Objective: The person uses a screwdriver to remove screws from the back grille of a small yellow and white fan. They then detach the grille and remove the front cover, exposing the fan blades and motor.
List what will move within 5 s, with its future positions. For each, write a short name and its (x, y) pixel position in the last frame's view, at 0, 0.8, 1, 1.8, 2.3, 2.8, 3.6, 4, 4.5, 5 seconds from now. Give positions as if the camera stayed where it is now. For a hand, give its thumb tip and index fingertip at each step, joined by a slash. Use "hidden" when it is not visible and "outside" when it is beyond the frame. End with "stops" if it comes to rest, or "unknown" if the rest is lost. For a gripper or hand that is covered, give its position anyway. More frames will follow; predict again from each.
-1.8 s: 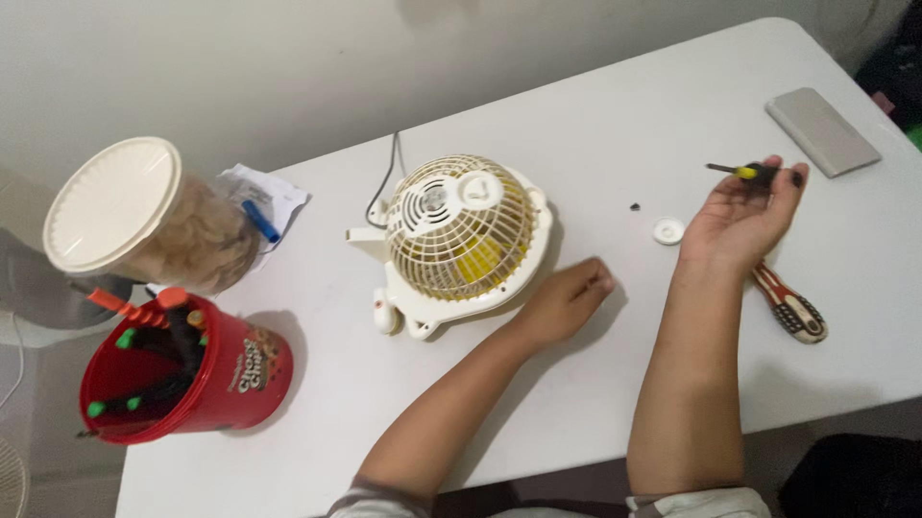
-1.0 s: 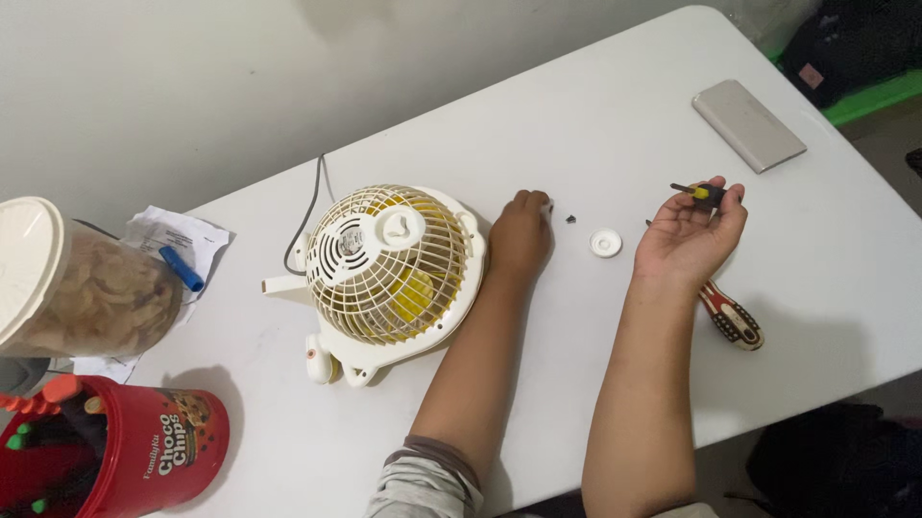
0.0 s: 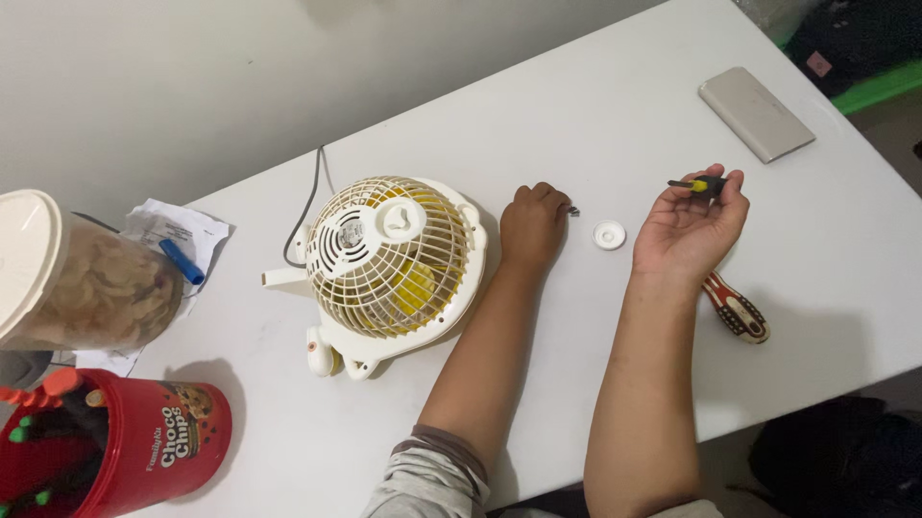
white fan body with yellow blades: (390, 268) (410, 256) (421, 252) (423, 251) (413, 264) (407, 260) (378, 247) (369, 253) (375, 263) (373, 264)
yellow and blue cartoon fan front cover: hidden hidden hidden hidden (451, 338) (441, 320) (376, 252) (365, 252) (375, 257) (379, 259)
black and yellow screwdriver: (702, 186) (557, 216) (527, 235) (526, 224) (526, 227) (510, 229) (489, 233) (492, 243) (501, 247) (531, 281)
left hand: (562, 207)/(565, 207) (384, 364)/(348, 326) (398, 379)/(332, 319) (386, 366)/(341, 321) (364, 371)/(333, 328) (353, 381)/(347, 338) (319, 356)/(325, 330) (299, 352)/(313, 329) (312, 335)/(329, 313) (311, 342)/(324, 336)
right hand: (735, 180)/(732, 171) (534, 210)/(532, 210) (505, 227)/(505, 224) (491, 230)/(496, 196) (498, 247)/(493, 191) (483, 211)/(476, 185) (459, 252)/(464, 215) (460, 261)/(463, 222) (469, 248)/(475, 243) (476, 231)/(480, 242)

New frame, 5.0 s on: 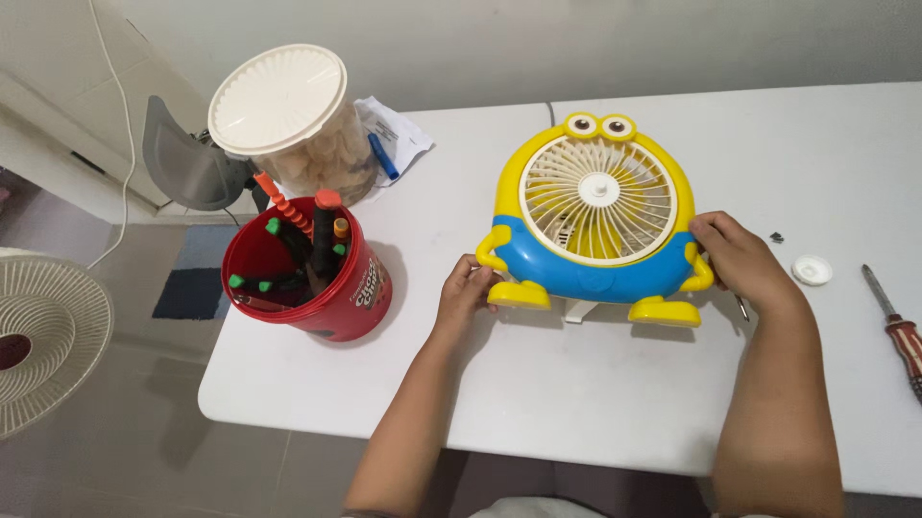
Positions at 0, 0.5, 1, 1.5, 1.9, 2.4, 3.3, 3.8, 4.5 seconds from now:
left hand: (488, 265)/(494, 266) (506, 300)/(482, 278) (527, 316)/(503, 281) (521, 307)/(505, 279) (523, 309)/(508, 276) (527, 314)/(516, 283) stops
right hand: (694, 221)/(684, 234) (691, 266)/(681, 246) (666, 268)/(669, 256) (657, 279)/(668, 254) (694, 260)/(708, 218) (667, 337)/(677, 304) (672, 332)/(678, 301) (673, 333)/(679, 302) (678, 329)/(686, 297)

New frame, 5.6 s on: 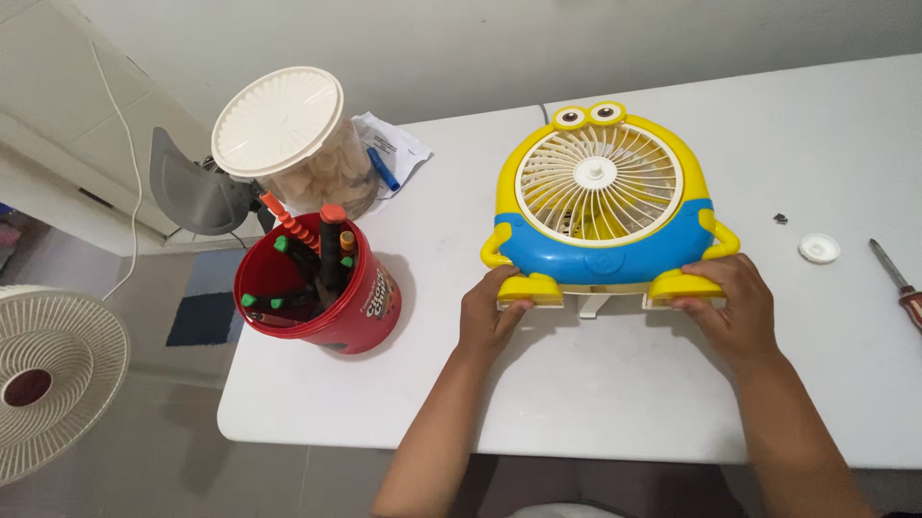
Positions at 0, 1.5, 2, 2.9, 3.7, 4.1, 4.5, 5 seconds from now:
yellow and blue cartoon fan front cover: (599, 199) outside outside outside stops
left hand: (536, 301)/(516, 270) (521, 305)/(507, 281) (518, 301)/(504, 276) (526, 299)/(511, 266) (614, 364)/(636, 355) (634, 292)/(680, 282) (634, 289)/(683, 278) (636, 290)/(674, 281)
right hand: (668, 302)/(692, 268) outside outside (888, 396)/(911, 414) (668, 328)/(673, 307) (661, 327)/(661, 311) (657, 327)/(657, 312) (662, 320)/(665, 308)

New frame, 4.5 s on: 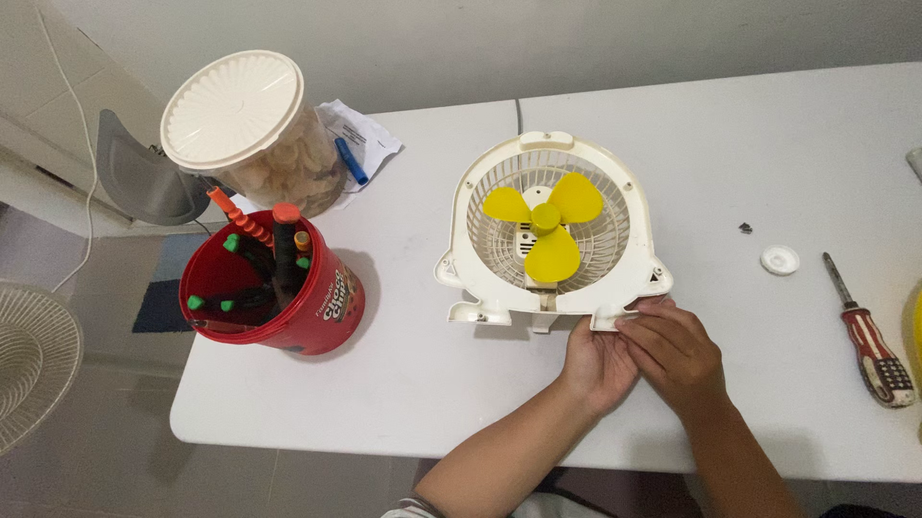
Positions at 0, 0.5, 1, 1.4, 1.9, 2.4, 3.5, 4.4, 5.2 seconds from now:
left hand: (601, 298)/(649, 290) (603, 300)/(641, 292) (512, 336)/(528, 340) (473, 297)/(494, 279) (475, 300)/(497, 283) (477, 299)/(498, 282) (457, 301)/(483, 286) (488, 302)/(506, 294) (489, 305)/(512, 296)
right hand: (621, 339)/(621, 324) (626, 332)/(629, 321) (635, 327)/(644, 328) (505, 334)/(497, 308) (498, 325)/(486, 307) (496, 321)/(487, 304) (651, 272)/(663, 260) (533, 315)/(540, 311) (532, 318)/(540, 315)

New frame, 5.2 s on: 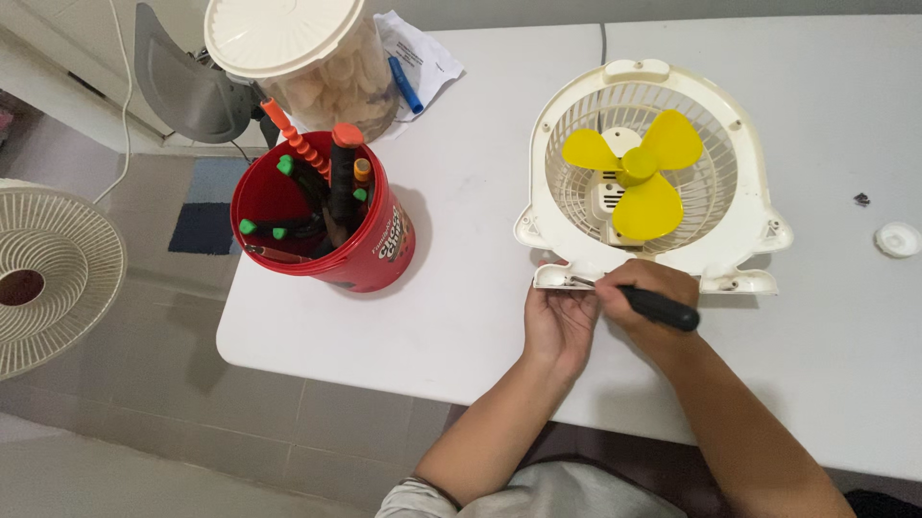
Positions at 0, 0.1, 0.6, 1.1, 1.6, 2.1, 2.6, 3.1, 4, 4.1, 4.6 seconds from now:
black and yellow screwdriver: (643, 299) (644, 300) (642, 303) (640, 304) (660, 308) (639, 344) (648, 348) hidden hidden hidden hidden
small metal screws: hidden hidden hidden hidden hidden (536, 369) (576, 379) (612, 364) (613, 359) (615, 355) hidden
left hand: (544, 269)/(570, 261) (545, 268)/(569, 259) (543, 268)/(568, 259) (544, 265)/(570, 259) (540, 265)/(574, 255) (531, 328)/(536, 303) (576, 337)/(583, 317) (571, 299)/(636, 275) (565, 299)/(646, 272) (561, 299)/(642, 273) (557, 300)/(649, 284)
right hand: (600, 289)/(609, 286) (599, 289)/(609, 287) (599, 293)/(607, 289) (597, 293)/(608, 288) (622, 317)/(630, 269) (615, 365)/(622, 328) (635, 368)/(641, 326) (645, 381)/(654, 368) (638, 382)/(625, 357) (646, 378)/(632, 352) (642, 374)/(624, 350)

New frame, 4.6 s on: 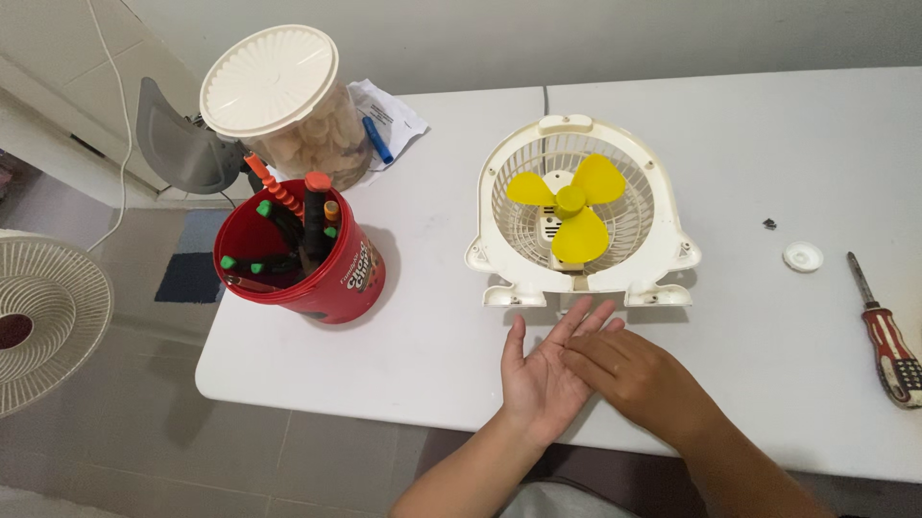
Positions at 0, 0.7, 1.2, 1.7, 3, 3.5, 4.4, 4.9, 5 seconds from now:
small metal screws: hidden hidden (566, 351) hidden hidden hidden hidden (774, 217) (768, 221)
left hand: (513, 313)/(592, 297) (570, 350)/(570, 324) (562, 351)/(563, 341) (563, 353)/(561, 348) (560, 351)/(558, 352) (560, 354)/(560, 353) (576, 377)/(574, 368) stops
right hand: (588, 377)/(571, 354) (582, 355)/(582, 333) (568, 362)/(577, 344) (571, 366)/(579, 349) (568, 357)/(567, 346) (569, 360)/(563, 347) (790, 212)/(791, 201) (786, 224)/(780, 224) (782, 224)/(774, 225)

